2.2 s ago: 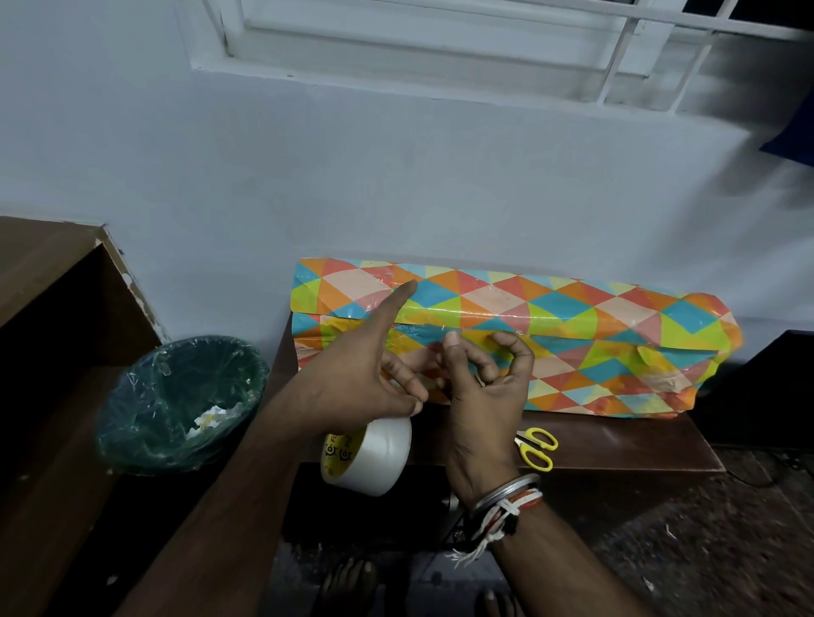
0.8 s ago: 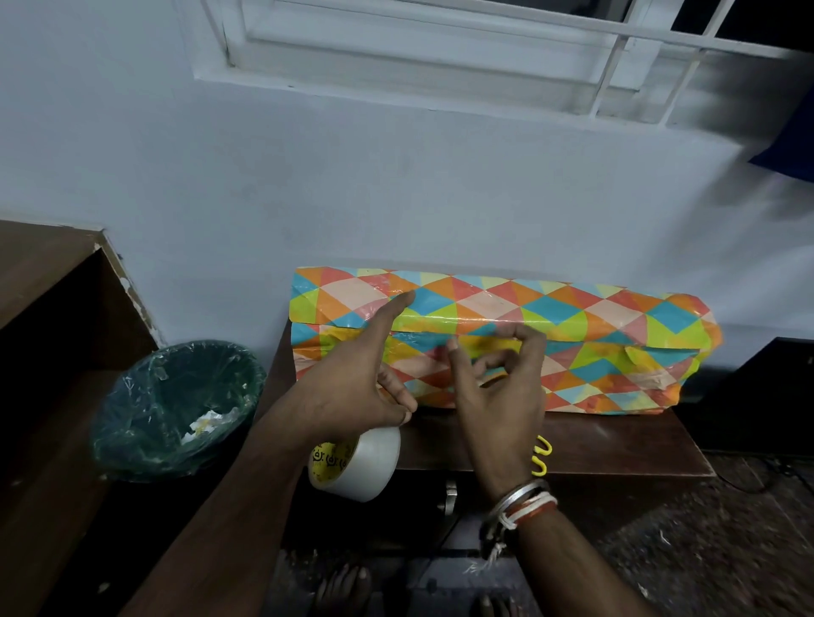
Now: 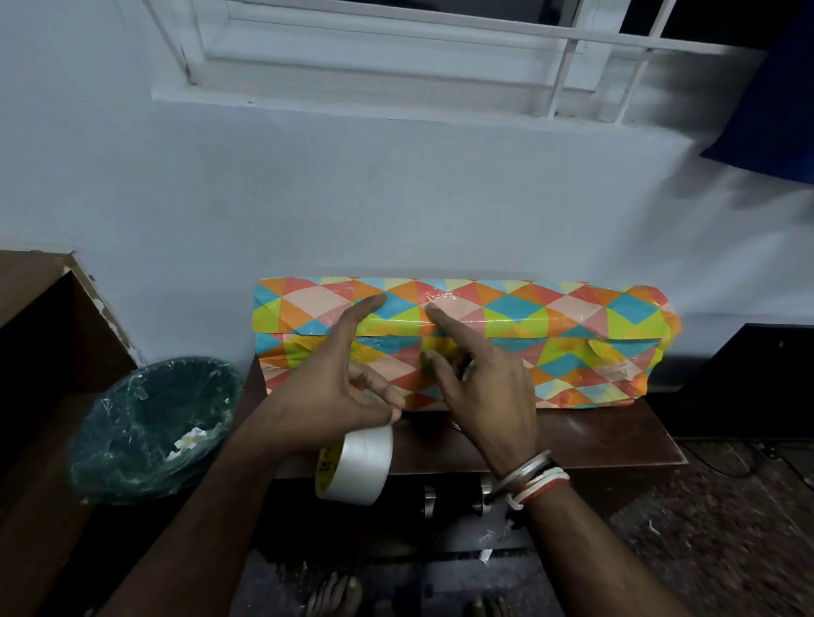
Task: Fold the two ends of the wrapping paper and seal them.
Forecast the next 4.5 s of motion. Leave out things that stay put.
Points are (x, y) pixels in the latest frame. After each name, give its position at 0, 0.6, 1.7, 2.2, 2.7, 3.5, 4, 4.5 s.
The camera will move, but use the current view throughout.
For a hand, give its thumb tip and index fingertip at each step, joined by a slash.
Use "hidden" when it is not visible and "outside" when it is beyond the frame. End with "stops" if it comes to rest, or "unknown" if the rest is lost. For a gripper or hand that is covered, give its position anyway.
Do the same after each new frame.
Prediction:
roll of clear tape: (355, 464) (452, 452) (478, 454) (492, 443) (501, 435) (507, 433) (527, 380) (586, 415)
left hand: (399, 416)/(387, 297) (457, 399)/(438, 322) (498, 411)/(463, 360) (502, 407)/(472, 374) (506, 397)/(492, 381) (508, 460)/(481, 376) (534, 429)/(477, 347) (514, 384)/(477, 305)
right hand: (430, 349)/(437, 299) (457, 400)/(467, 344) (484, 375)/(483, 382) (490, 368)/(485, 368) (508, 372)/(499, 371) (490, 384)/(484, 376) (547, 337)/(545, 394) (584, 399)/(617, 431)

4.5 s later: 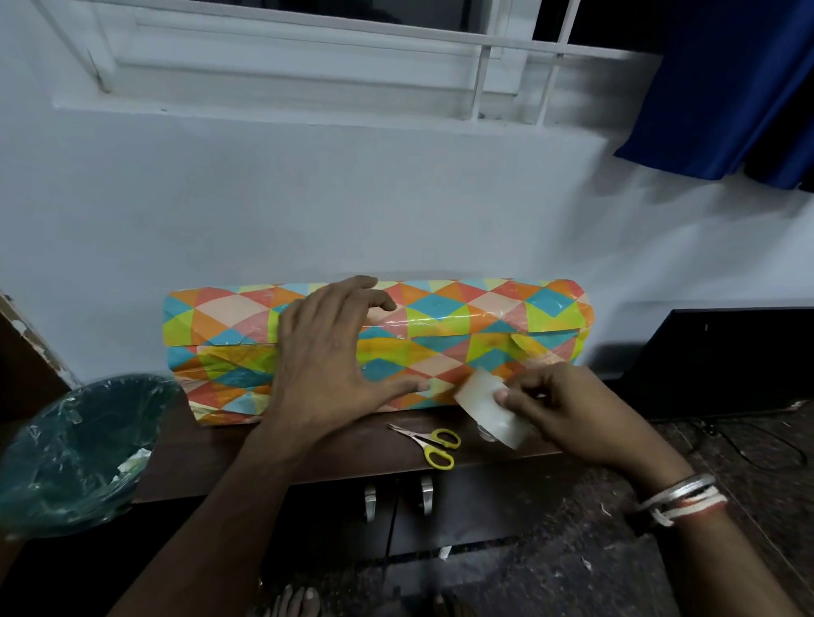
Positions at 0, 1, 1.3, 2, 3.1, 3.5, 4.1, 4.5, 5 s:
long box wrapped in colorful diamond paper: (378, 346) (380, 341) (337, 338) (339, 339) (326, 328) (333, 305) (427, 420) (402, 435) (397, 438)
roll of clear tape: (496, 407) (543, 399) (532, 369) (519, 361) stops
yellow-handled scissors: (430, 444) (430, 444) (430, 444) (427, 442) (526, 358) stops
left hand: (428, 382)/(393, 306) (414, 347)/(417, 264) (397, 324)/(370, 248) (403, 335)/(377, 261) (391, 329)/(366, 235) (375, 338)/(404, 236) (419, 348)/(467, 210) (377, 444)/(326, 394) (373, 457)/(327, 398)
right hand: (501, 391)/(532, 420) (539, 399)/(552, 404) (531, 373)/(536, 373) (431, 475)/(418, 437) (527, 364)/(534, 340) (463, 353)/(492, 287) (476, 419)/(491, 352) (439, 438)/(448, 418) (439, 428)/(460, 398)

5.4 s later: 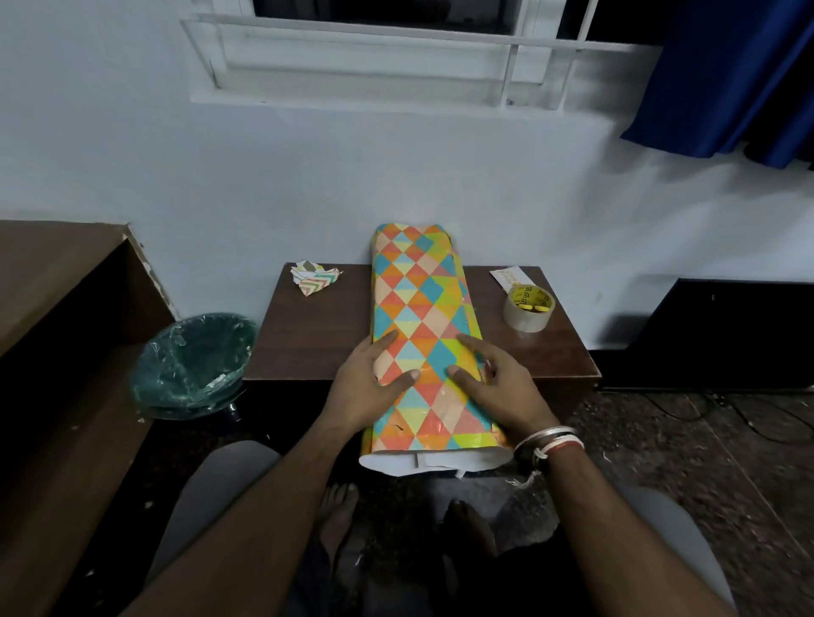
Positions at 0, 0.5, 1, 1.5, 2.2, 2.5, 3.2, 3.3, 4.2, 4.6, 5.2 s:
long box wrapped in colorful diamond paper: (425, 337) (420, 326) (422, 326) (420, 325) (420, 321) (420, 322) (418, 321) (418, 322) (418, 321) (421, 325) (414, 327)
left hand: (419, 367)/(393, 329) (419, 383)/(398, 341) (427, 391)/(458, 385) (458, 389)/(458, 373) (473, 377)/(487, 358) (470, 377)/(486, 354) (466, 373)/(485, 352) (467, 371)/(485, 352) (470, 380)/(487, 345) (426, 376)/(403, 324) (391, 387)/(372, 369)
right hand: (449, 372)/(460, 335) (449, 385)/(459, 337) (478, 388)/(493, 382) (471, 389)/(488, 391) (477, 407)/(486, 414) (468, 413)/(488, 425) (477, 387)/(491, 400) (482, 385)/(490, 396) (478, 418)/(498, 412) (480, 398)/(480, 383) (445, 384)/(437, 352)

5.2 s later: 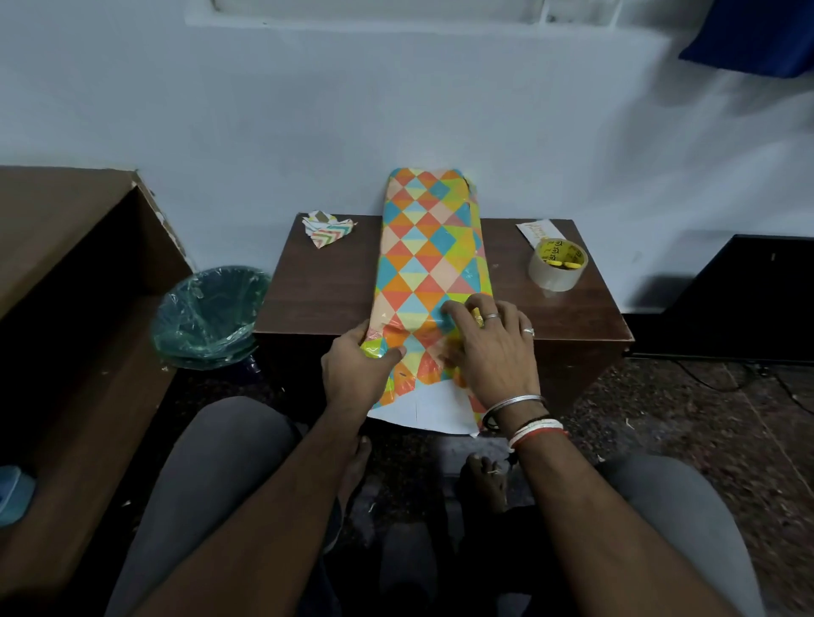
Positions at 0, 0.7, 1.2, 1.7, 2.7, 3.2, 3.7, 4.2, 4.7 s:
left hand: (403, 345)/(384, 326) (382, 353)/(367, 334) (377, 344)/(369, 351) (377, 351)/(370, 368) (390, 399)/(373, 402) (389, 396)/(373, 400) (393, 398)/(382, 402) (386, 342)/(368, 363) (389, 391)/(374, 389)
right hand: (461, 344)/(453, 310) (400, 339)/(415, 302) (391, 337)/(412, 303) (390, 337)/(410, 300) (407, 344)/(417, 306) (399, 347)/(413, 309) (409, 341)/(411, 307) (413, 329)/(414, 303) (418, 330)/(413, 302)

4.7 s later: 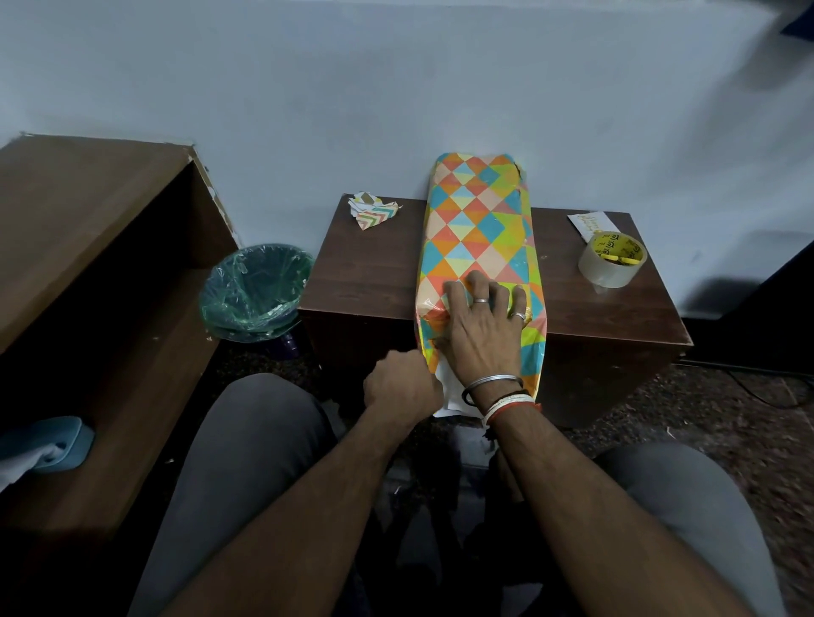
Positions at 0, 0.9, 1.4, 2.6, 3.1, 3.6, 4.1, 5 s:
left hand: (430, 376)/(414, 374) (440, 385)/(420, 380) (482, 357)/(487, 360) (500, 367)/(505, 355) (508, 353)/(524, 342) (544, 328)/(553, 331) (542, 327)/(557, 327) (441, 297)/(431, 264)
right hand: (462, 318)/(459, 289) (463, 320)/(458, 287) (519, 351)/(567, 318) (529, 349)/(543, 355) (532, 361)/(541, 372) (536, 376)/(542, 389) (511, 394)/(532, 409) (509, 341)/(538, 314)

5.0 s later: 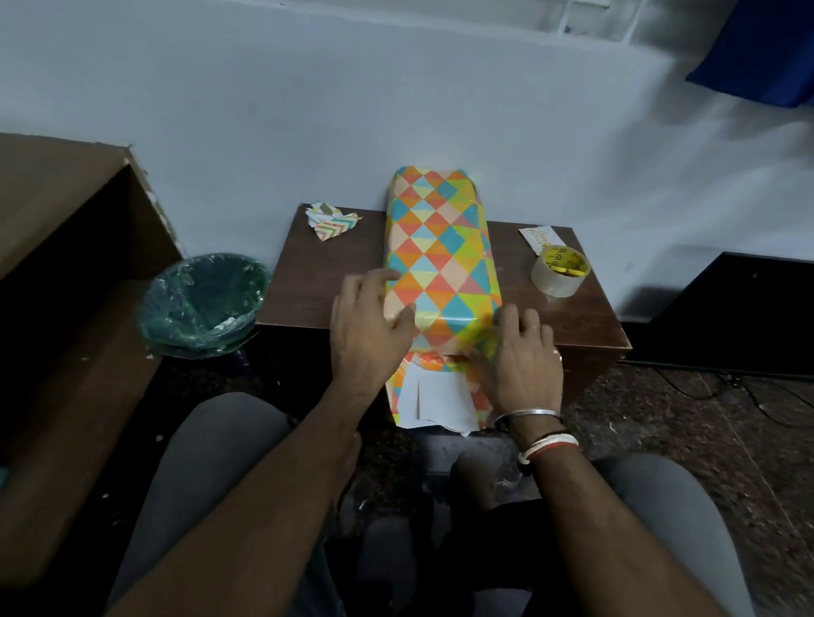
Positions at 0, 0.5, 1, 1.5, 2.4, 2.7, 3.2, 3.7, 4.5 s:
left hand: (408, 309)/(397, 277) (389, 347)/(363, 316) (391, 353)/(363, 316) (401, 358)/(360, 315) (405, 384)/(354, 328) (441, 388)/(452, 372) (450, 416)/(456, 380) (466, 386)/(470, 376) (461, 361)/(460, 367)
right hand: (473, 351)/(500, 324) (421, 343)/(433, 296) (421, 346)/(429, 292) (433, 331)/(430, 291) (441, 346)/(436, 293) (474, 380)/(518, 342) (473, 385)/(500, 378) (476, 367)/(493, 374) (485, 358)/(503, 317)

